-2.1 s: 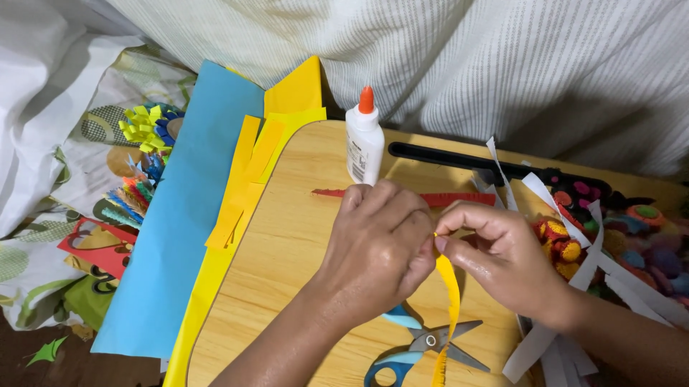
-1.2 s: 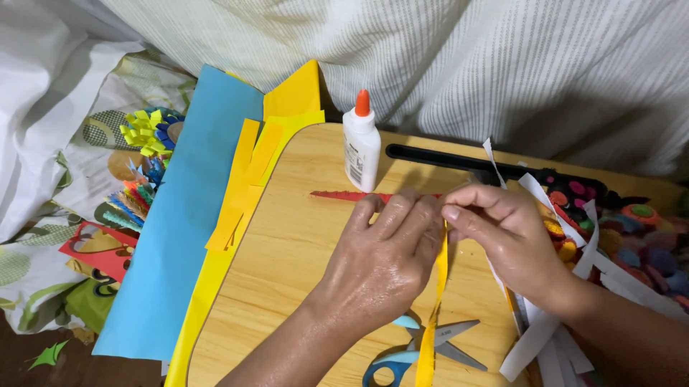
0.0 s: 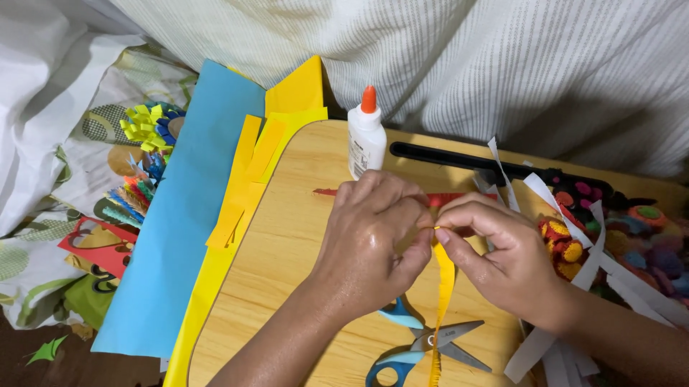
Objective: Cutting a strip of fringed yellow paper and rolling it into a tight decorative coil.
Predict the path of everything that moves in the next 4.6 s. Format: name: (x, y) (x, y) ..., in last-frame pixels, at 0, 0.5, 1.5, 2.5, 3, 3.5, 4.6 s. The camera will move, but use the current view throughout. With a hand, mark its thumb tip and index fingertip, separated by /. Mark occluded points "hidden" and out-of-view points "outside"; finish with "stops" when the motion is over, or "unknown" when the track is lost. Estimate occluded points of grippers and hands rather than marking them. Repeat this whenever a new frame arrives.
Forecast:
left hand: (425, 232)/(420, 230) (427, 230)/(420, 231) (431, 236)/(435, 222) (427, 234)/(422, 229) (425, 234)/(419, 235) (434, 227)/(418, 229) (431, 230)/(423, 226)

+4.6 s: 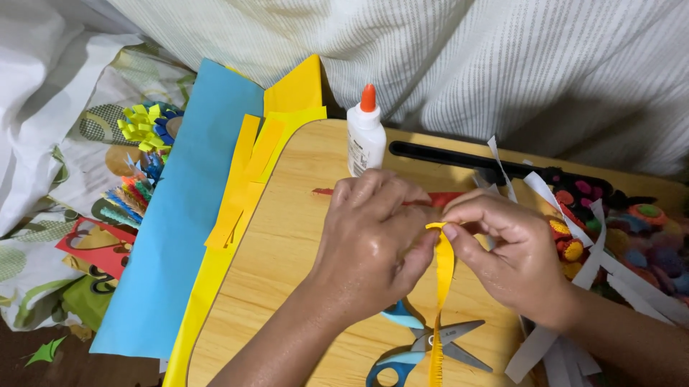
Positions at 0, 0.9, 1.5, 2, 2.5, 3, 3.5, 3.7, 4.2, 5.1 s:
fringed yellow paper strip: (444, 288) (412, 290) (416, 294) (432, 297) (440, 293) (445, 296) (440, 292) stops
left hand: (432, 229)/(424, 225) (441, 232)/(435, 225) (428, 236)/(437, 226) (429, 232)/(422, 233) (428, 227)/(415, 232) (428, 213)/(427, 233) (434, 224)/(428, 224) (433, 223)/(424, 230) (426, 234)/(421, 235) (443, 244)/(437, 227)
right hand: (447, 226)/(445, 230) (448, 222)/(449, 220) (444, 230)/(446, 231) (438, 234)/(440, 234) (435, 237)/(440, 242) (446, 228)/(444, 242) (446, 226)/(442, 232) (444, 228)/(442, 233) (442, 232)/(441, 234) (439, 238)/(441, 231)

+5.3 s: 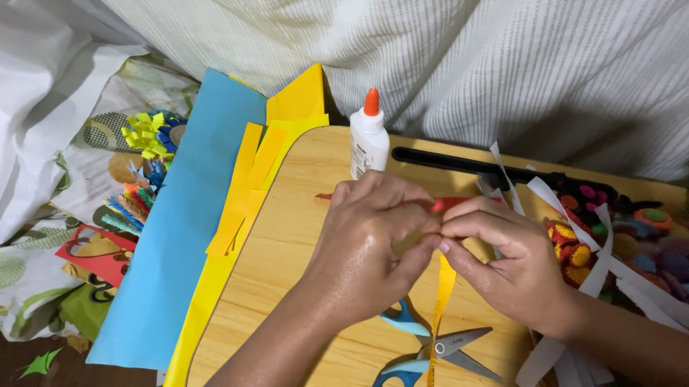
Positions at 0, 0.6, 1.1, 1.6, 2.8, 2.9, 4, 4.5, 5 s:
fringed yellow paper strip: (442, 299) (466, 297) (471, 297) (475, 297) (448, 293) (447, 293) (397, 304) (391, 313) (388, 312)
left hand: (438, 239)/(436, 234) (425, 236)/(427, 232) (430, 238)/(427, 236) (443, 232)/(425, 232) (432, 236)/(433, 228) (429, 240)/(429, 236) (440, 248)/(428, 253) (443, 255)/(439, 246) (447, 248)/(439, 249)
right hand: (439, 240)/(441, 238) (441, 241)/(441, 241) (440, 240)/(441, 252) (445, 234)/(434, 250) (452, 234)/(446, 238) (447, 236)/(444, 233) (448, 276)/(436, 230) (448, 264)/(441, 234) (446, 255)/(441, 228)

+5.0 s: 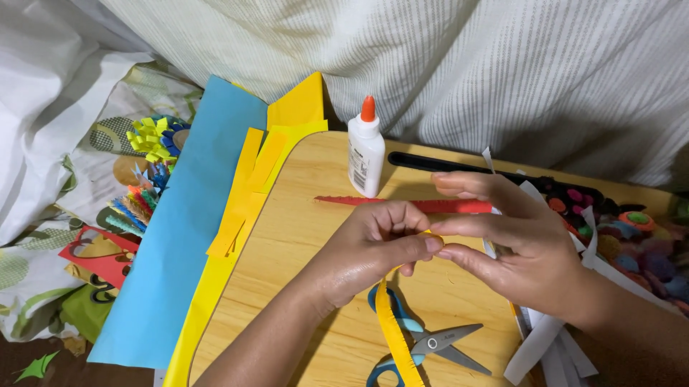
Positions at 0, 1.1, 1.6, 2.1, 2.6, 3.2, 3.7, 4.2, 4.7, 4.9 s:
fringed yellow paper strip: (383, 306) (389, 307) (388, 306) (390, 314) (391, 320) (391, 319) (389, 316) (364, 290) (374, 317) (370, 312)
left hand: (439, 246)/(432, 248) (437, 233)/(432, 238) (433, 229)/(427, 209) (437, 231)/(420, 199) (440, 235)/(418, 201) (432, 237)/(416, 199) (435, 231)/(417, 194) (410, 231)/(402, 192) (440, 249)/(438, 248) (436, 245)/(422, 247)
right hand: (438, 253)/(433, 227) (440, 243)/(441, 236) (439, 235)/(445, 232) (445, 230)/(450, 230) (451, 231)/(458, 233) (451, 233)/(446, 235) (441, 236)/(445, 230) (449, 224)/(455, 224) (449, 250)/(447, 247) (443, 240)/(449, 245)

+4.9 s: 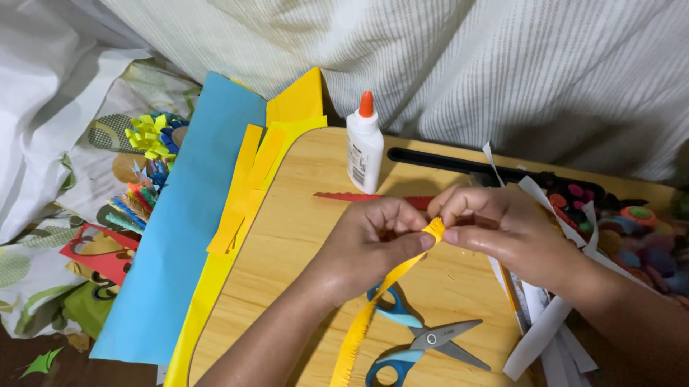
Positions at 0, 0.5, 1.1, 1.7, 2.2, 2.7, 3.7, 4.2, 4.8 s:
fringed yellow paper strip: (368, 307) (373, 305) (350, 310) (337, 306) (335, 309) (330, 323) stops
left hand: (434, 239)/(420, 242) (426, 228)/(415, 236) (421, 237)/(414, 236) (421, 232)/(417, 228) (413, 234)/(416, 223) (411, 236)/(417, 228) (409, 234)/(418, 225) (412, 230)/(415, 210) (414, 221)/(421, 210)
right hand: (442, 235)/(448, 239) (431, 234)/(430, 226) (430, 236)/(429, 225) (427, 241)/(419, 212) (428, 234)/(419, 201) (428, 240)/(423, 219) (431, 234)/(422, 213) (434, 228)/(429, 207) (432, 231)/(428, 211)

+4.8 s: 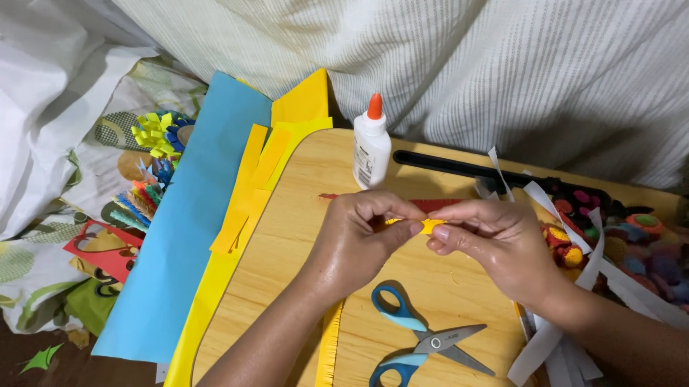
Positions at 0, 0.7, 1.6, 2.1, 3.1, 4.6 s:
fringed yellow paper strip: (332, 322) (434, 265) (431, 302) (436, 304) stops
left hand: (420, 225)/(428, 214) (440, 293)/(449, 230) (424, 233)/(427, 240) (427, 238)/(425, 238) (425, 240)/(427, 231) (431, 231)/(430, 236)
right hand: (438, 235)/(434, 215) (488, 177)/(493, 166) (433, 247)/(435, 227) (437, 244)/(434, 243) (438, 240)/(438, 247) (441, 236)/(434, 232)

